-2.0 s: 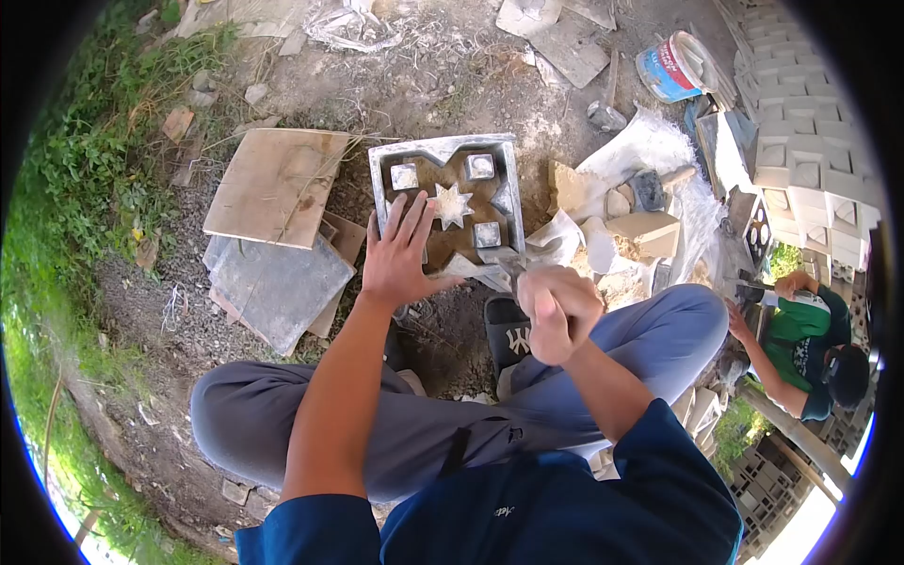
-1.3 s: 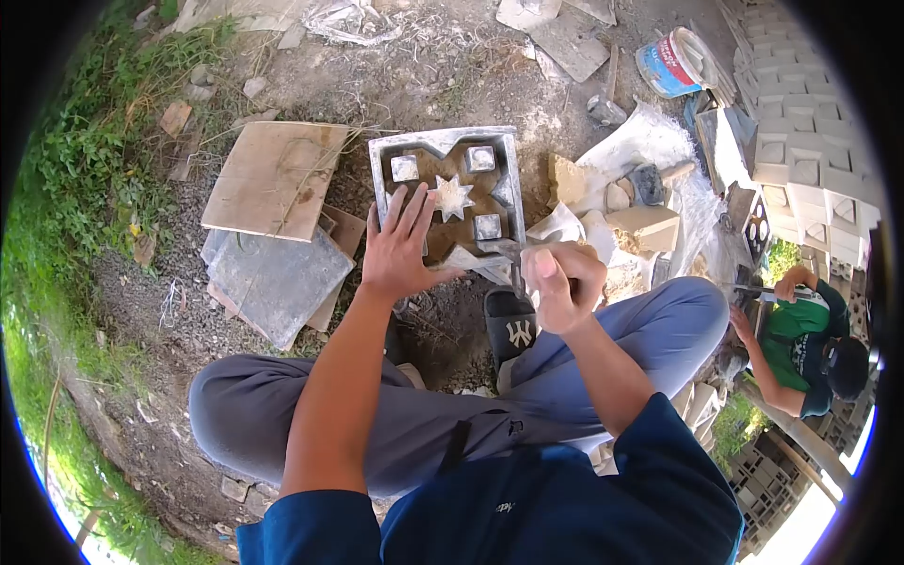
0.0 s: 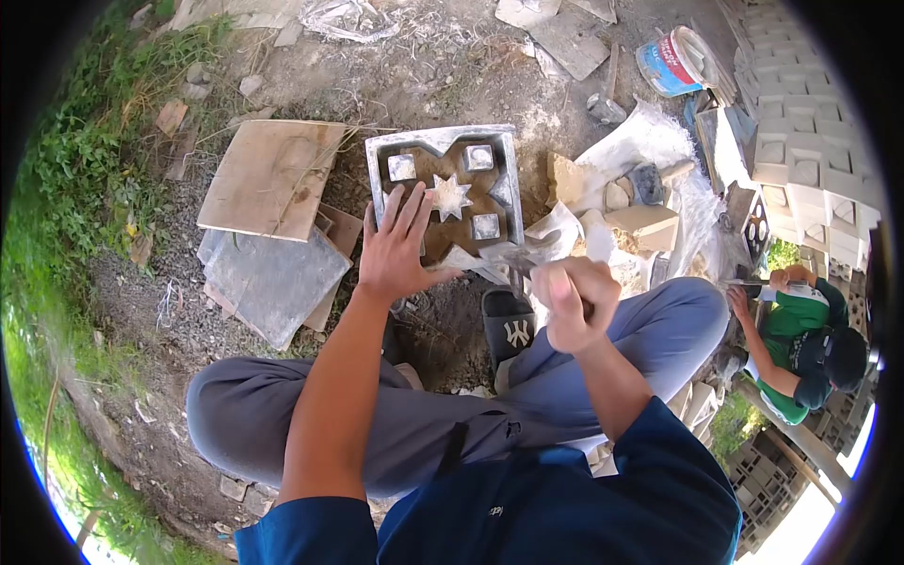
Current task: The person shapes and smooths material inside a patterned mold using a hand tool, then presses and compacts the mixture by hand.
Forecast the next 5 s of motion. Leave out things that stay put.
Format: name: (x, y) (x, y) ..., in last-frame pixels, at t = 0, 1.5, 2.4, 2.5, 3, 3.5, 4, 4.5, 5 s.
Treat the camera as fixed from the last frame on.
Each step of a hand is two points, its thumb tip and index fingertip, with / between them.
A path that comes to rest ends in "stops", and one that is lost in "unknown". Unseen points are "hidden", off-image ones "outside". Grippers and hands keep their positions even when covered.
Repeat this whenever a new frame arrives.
metal T-shaped tamping tool: (520, 260) (569, 252) (524, 230) (524, 232) (529, 227) (528, 234) (521, 217) (504, 178) (475, 149)
right hand: (547, 272)/(558, 302) (677, 250)/(644, 283) (558, 218)/(556, 249) (532, 215)/(551, 254) (556, 198)/(556, 241) (542, 205)/(555, 252) (575, 206)/(562, 241) (507, 122)/(524, 174) (484, 133)/(512, 182)

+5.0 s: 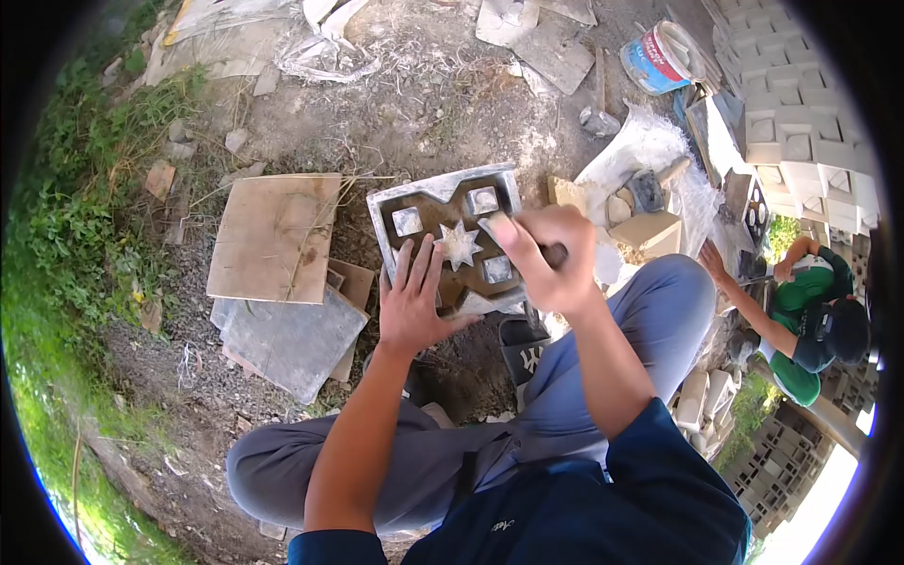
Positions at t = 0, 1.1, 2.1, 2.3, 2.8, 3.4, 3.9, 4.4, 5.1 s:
metal T-shaped tamping tool: (490, 229) (532, 277) (520, 282) (521, 285) (508, 292) (515, 275) (509, 279) (509, 282) (570, 279)
right hand: (499, 216)/(528, 256) (549, 300)/(576, 312) (571, 286)/(567, 298) (578, 309)/(567, 314) (540, 312)/(558, 313) (558, 238)/(556, 283) (535, 252)/(551, 283) (532, 247)/(550, 284) (686, 281)/(629, 294)

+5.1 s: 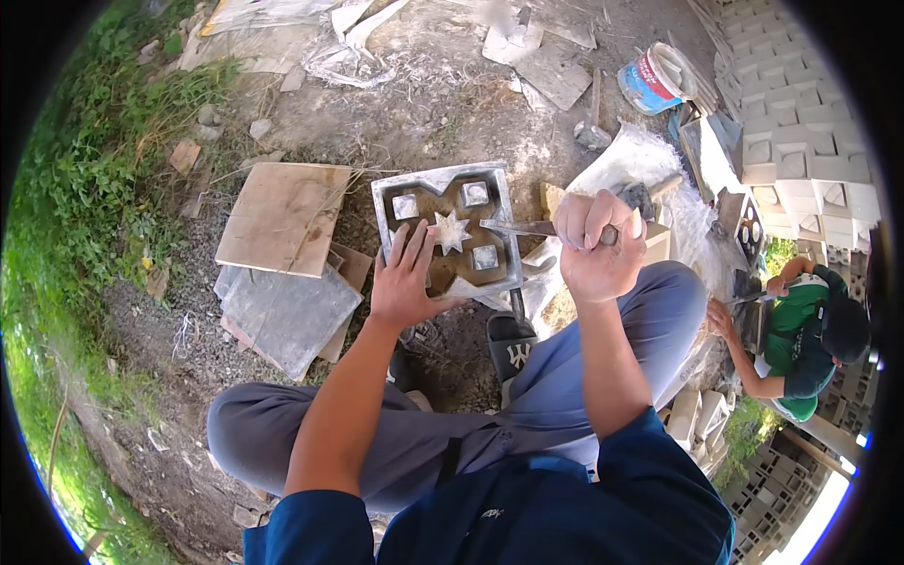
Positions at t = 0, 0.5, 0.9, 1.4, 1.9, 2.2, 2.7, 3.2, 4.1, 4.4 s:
metal T-shaped tamping tool: (534, 229) (510, 211) (487, 206) (483, 215) (490, 222) (522, 209) (517, 197) (488, 192) (496, 197) (500, 191)
right hand: (638, 224)/(592, 249) (565, 194)/(550, 235) (493, 207)/(516, 243) (482, 203)/(494, 235) (500, 194)/(509, 231) (572, 165)/(557, 210) (560, 166)/(547, 194) (551, 189)/(521, 201) (537, 190)/(526, 199) (535, 169)/(521, 179)

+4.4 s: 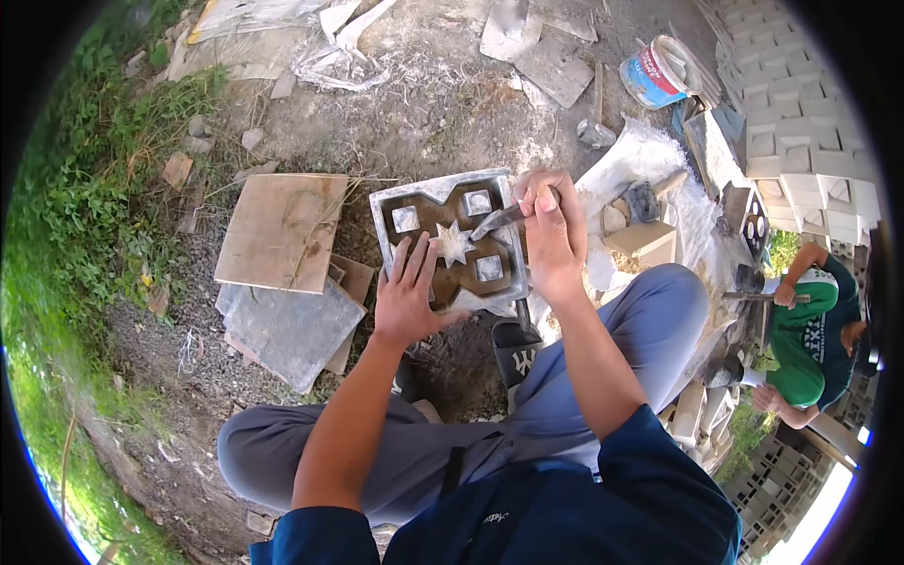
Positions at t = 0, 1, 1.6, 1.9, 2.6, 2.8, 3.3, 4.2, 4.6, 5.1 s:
metal T-shaped tamping tool: (506, 216) (499, 228) (506, 226) (509, 227) (508, 228) (511, 225) (517, 224) (485, 220) (483, 212) (478, 202)
right hand: (542, 192)/(528, 201) (541, 213)/(518, 220) (549, 203)/(523, 210) (558, 229)/(532, 231) (565, 235)/(537, 237) (563, 238)/(534, 239) (562, 217)/(538, 222) (516, 216)/(517, 212) (518, 255)/(521, 238) (511, 227)/(518, 225)

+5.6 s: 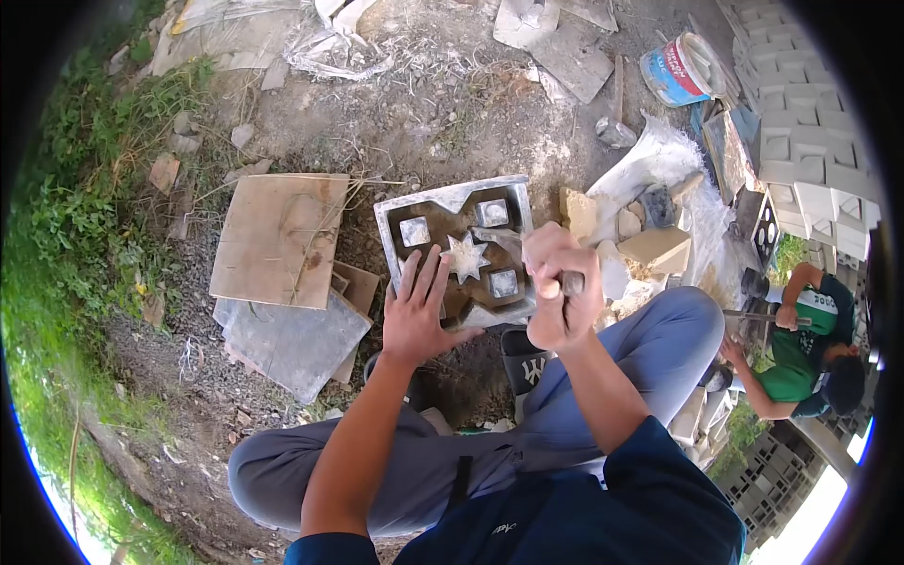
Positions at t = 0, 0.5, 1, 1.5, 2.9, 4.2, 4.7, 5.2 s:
metal T-shaped tamping tool: (510, 242) (511, 247) (515, 250) (506, 247) (501, 258) (479, 237) (482, 243) (483, 250)
right hand: (538, 285)/(545, 271) (533, 283)/(543, 270) (536, 260)/(545, 254) (524, 266)/(535, 260) (529, 255)/(535, 265) (518, 197)/(519, 240) (538, 203)/(530, 251) (502, 182)/(503, 235)

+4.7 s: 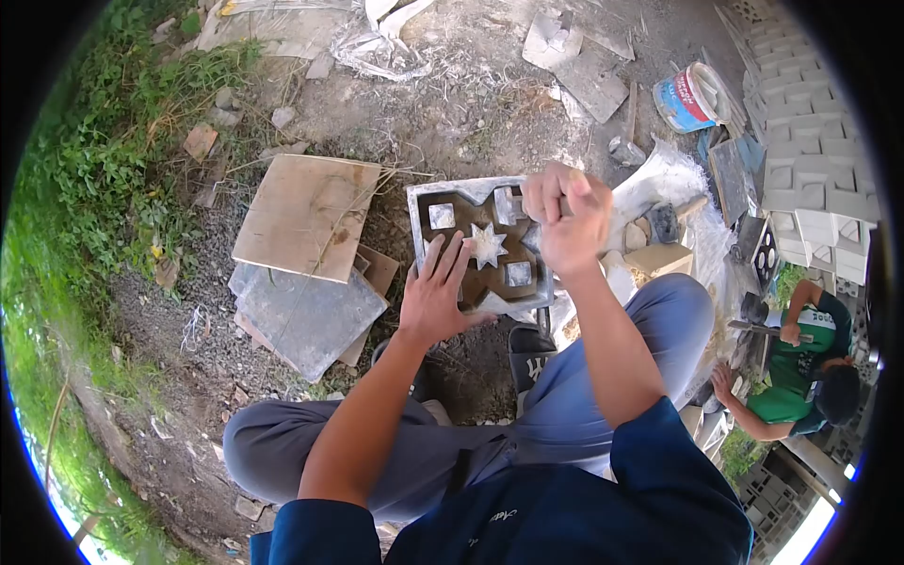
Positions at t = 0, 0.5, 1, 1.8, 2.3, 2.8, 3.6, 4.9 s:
metal T-shaped tamping tool: (514, 206) (515, 210) (511, 213) (505, 210) (508, 210) (569, 226) (540, 224) (500, 214)
right hand: (562, 172)/(552, 219) (535, 153)/(531, 202) (519, 149)/(525, 195) (507, 158)/(517, 198) (502, 161)/(517, 200) (663, 169)/(616, 213) (579, 207)/(563, 242) (576, 186)/(555, 230)

